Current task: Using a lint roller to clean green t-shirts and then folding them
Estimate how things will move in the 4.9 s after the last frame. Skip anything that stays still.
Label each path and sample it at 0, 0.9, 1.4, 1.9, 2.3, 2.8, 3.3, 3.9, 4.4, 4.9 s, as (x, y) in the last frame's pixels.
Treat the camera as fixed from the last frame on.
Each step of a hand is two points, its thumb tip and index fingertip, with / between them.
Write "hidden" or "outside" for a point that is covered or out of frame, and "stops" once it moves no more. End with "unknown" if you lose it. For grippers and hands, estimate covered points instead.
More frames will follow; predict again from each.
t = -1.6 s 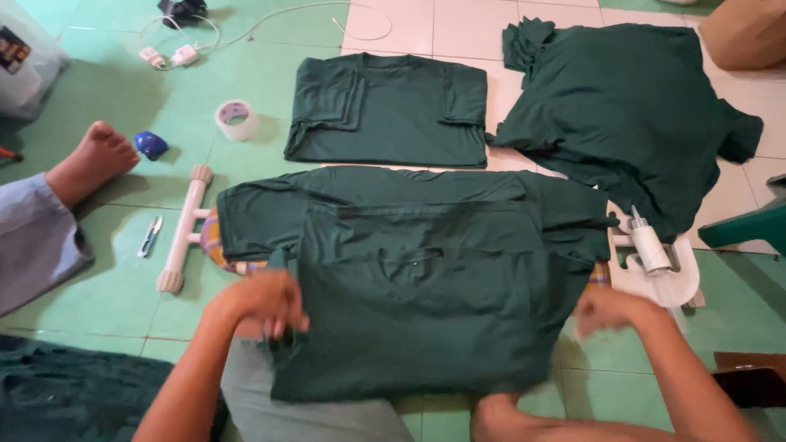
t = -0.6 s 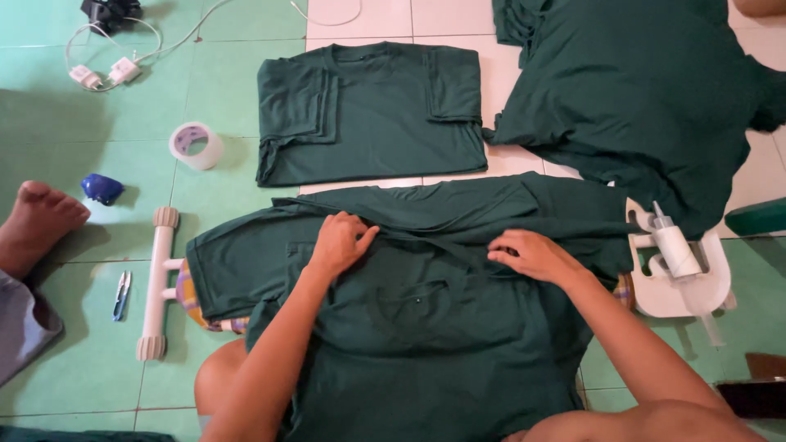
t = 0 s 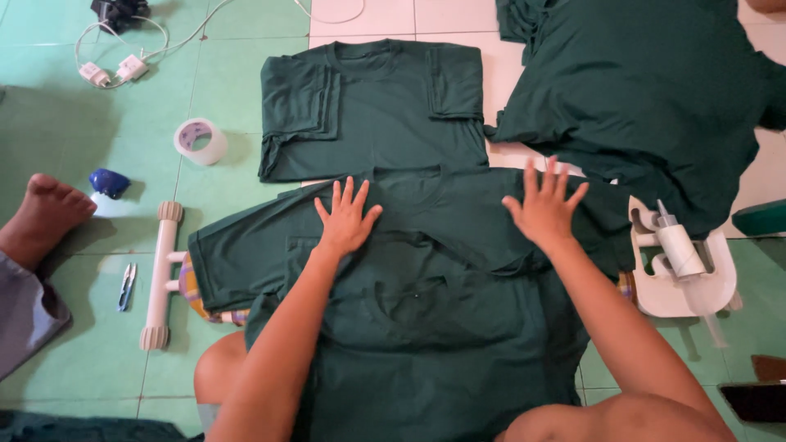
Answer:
dark green t-shirt: (420, 344) (425, 352) (425, 345) (424, 350) (424, 346) (430, 311) (430, 305) (427, 305) (425, 299) (421, 307)
left hand: (379, 209)/(367, 184) (336, 312)/(330, 284) (338, 272)/(333, 242) (329, 307)/(314, 290) (312, 289)/(307, 287) (309, 248)/(303, 245) (309, 253)/(304, 238) (414, 302)/(406, 295) (538, 382)/(533, 357) (567, 364)/(561, 330)
right hand: (507, 203)/(527, 165) (497, 289)/(511, 236) (539, 213)/(542, 206) (506, 286)/(507, 274) (521, 275)/(520, 270) (524, 231)/(527, 223) (523, 238)/(528, 214) (549, 273)/(560, 262) (545, 352)/(553, 339) (557, 334)/(566, 321)

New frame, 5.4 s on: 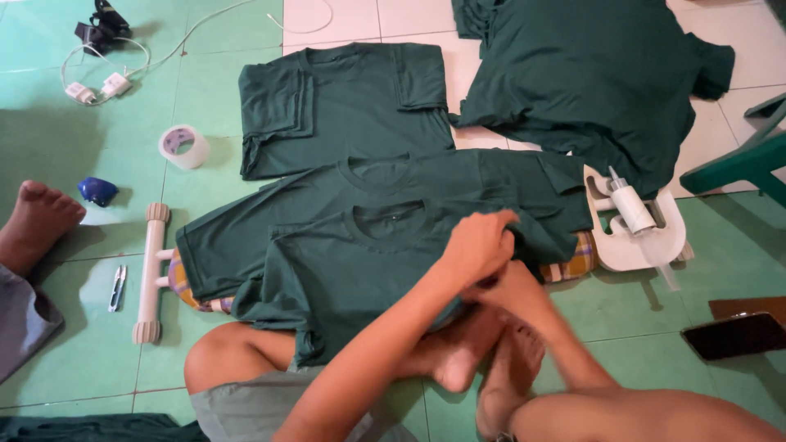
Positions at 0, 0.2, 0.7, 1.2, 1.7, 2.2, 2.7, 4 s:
dark green t-shirt: (375, 280) (364, 273) (399, 169) (391, 114) (374, 150) (392, 67) (397, 236) (402, 249)
left hand: (506, 231)/(513, 222) (494, 200)/(513, 186) outside outside (150, 84)/(127, 91) (112, 69)/(111, 74) (254, 328)/(251, 328) (288, 272)/(287, 278)
right hand: (474, 289)/(487, 285) (464, 251)/(475, 264) (374, 289)/(370, 259) (557, 106)/(544, 96) (598, 49)/(577, 43) outside (569, 285)/(559, 281) (515, 252)/(533, 242)

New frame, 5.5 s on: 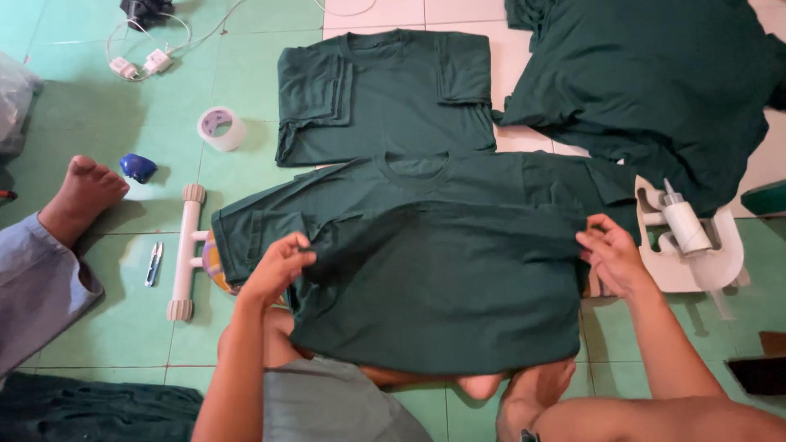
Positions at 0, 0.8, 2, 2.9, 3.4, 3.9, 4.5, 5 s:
dark green t-shirt: (440, 285) (435, 291) (439, 283) (455, 302) (438, 276) (446, 271) (429, 237) (425, 237)
left hand: (315, 260)/(309, 251) (321, 237)/(318, 230) (288, 235)/(287, 231) (200, 332)/(202, 324) (186, 278)/(193, 278) (227, 256)/(237, 232) (293, 176)/(291, 173) (303, 191)/(282, 181)
right hand: (575, 235)/(580, 221) (546, 217)/(543, 207) (602, 206)/(605, 199) (719, 269)/(702, 251) (709, 225)/(707, 231) (672, 219)/(648, 212) (552, 153)/(547, 153) (553, 182)/(568, 184)

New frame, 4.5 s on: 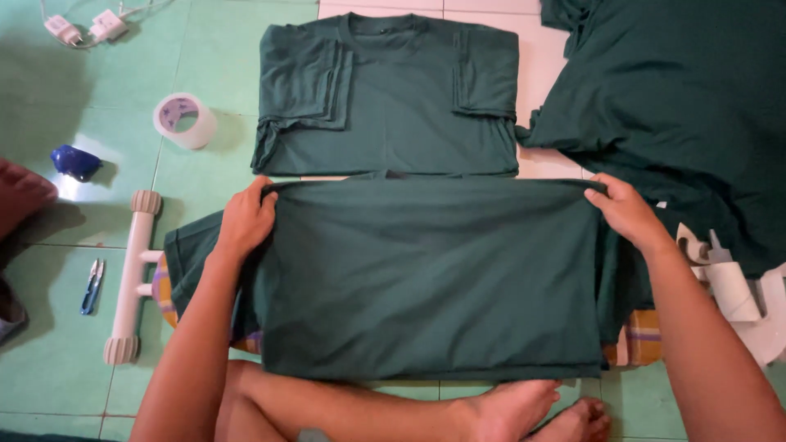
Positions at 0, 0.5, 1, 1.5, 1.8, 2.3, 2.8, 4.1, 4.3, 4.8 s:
left hand: (274, 195)/(272, 190) (285, 215)/(260, 199) (207, 230)/(180, 210) (288, 345)/(271, 337) (274, 342)/(263, 331) (282, 337)/(264, 334) (285, 322)/(273, 308) (165, 233)/(160, 225) (185, 238)/(169, 252) (212, 300)/(197, 305)
right hand: (587, 193)/(580, 190) (588, 230)/(601, 232) (682, 239)/(710, 217) (577, 346)/(579, 333) (586, 350)/(591, 336) (593, 363)/(605, 366) (568, 323)/(591, 301) (506, 334)/(513, 294) stops

